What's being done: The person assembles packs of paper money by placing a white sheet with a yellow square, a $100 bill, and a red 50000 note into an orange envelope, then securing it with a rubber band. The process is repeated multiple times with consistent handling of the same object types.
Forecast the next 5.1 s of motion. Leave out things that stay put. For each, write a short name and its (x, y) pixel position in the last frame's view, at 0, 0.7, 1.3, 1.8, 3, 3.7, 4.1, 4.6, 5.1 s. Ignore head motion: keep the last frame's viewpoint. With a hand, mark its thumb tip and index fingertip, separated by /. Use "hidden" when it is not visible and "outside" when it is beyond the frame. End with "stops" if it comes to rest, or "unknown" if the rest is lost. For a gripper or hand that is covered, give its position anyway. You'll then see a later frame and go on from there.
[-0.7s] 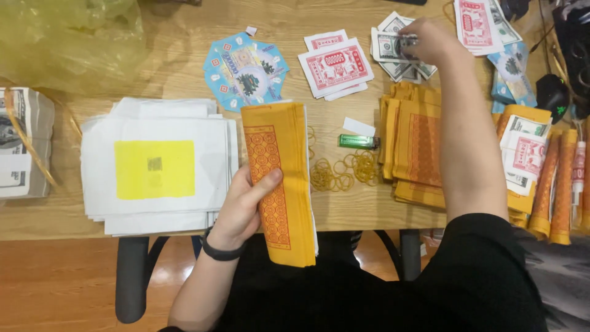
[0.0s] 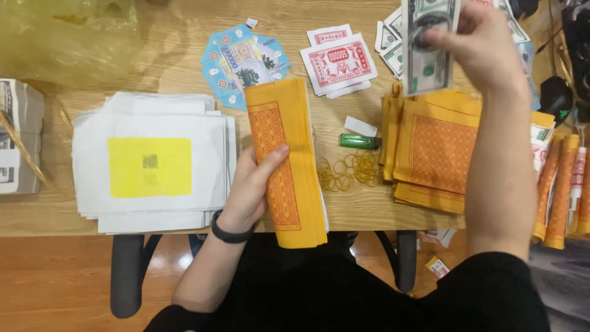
folded orange paper bundle: (287, 164) (275, 149) (155, 156) (168, 150) (215, 159) (236, 153) (281, 162) (276, 169) (266, 159)
$100 bill: (430, 41) (293, 162) (173, 165) (172, 166) (219, 189) (244, 163) (285, 169) (280, 175) (278, 168)
blue paper banknote: (245, 65) (245, 65) (248, 67) (228, 42) (235, 131) hidden hidden hidden hidden
red and white 500000 note: (339, 64) (339, 64) (339, 64) (339, 64) (338, 64) (358, 88) (329, 164) (324, 164) (314, 144)
left hand: (286, 149)/(290, 138) (279, 156)/(276, 139) (157, 164)/(149, 143) (166, 162)/(153, 147) (213, 183)/(211, 168) (234, 154)/(226, 131) (272, 161)/(265, 136) (271, 156)/(270, 139) (274, 166)/(254, 140)
right hand: (427, 40)/(429, 29) (288, 161)/(291, 152) (225, 75)/(246, 61) (249, 56)/(260, 72) (338, 62)/(333, 40) (370, 91)/(370, 93) (316, 164)/(335, 161) (318, 138)/(322, 118) (304, 212)/(314, 133)

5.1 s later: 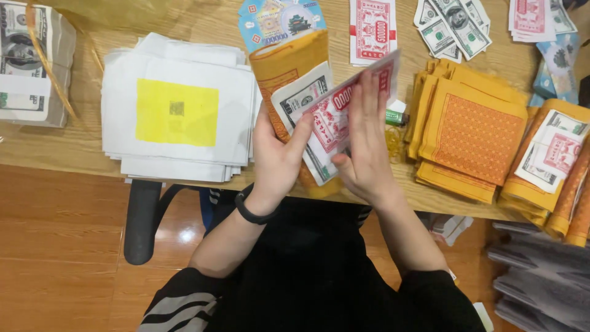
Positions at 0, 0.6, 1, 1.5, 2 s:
folded orange paper bundle: (301, 111) (311, 122) (297, 112) (294, 110) (319, 119)
$100 bill: (312, 122) (317, 131) (307, 122) (306, 121) (321, 132)
red and white 500000 note: (348, 103) (361, 117) (348, 117) (338, 113) (334, 141)
left hand: (308, 118)/(290, 90) (311, 120)/(300, 94) (300, 111)/(286, 83) (303, 108)/(285, 80) (318, 124)/(309, 100)
right hand: (336, 165)/(355, 85) (396, 89)/(428, 45) (367, 108)/(385, 89) (316, 176)/(325, 97) (355, 126)/(349, 94)

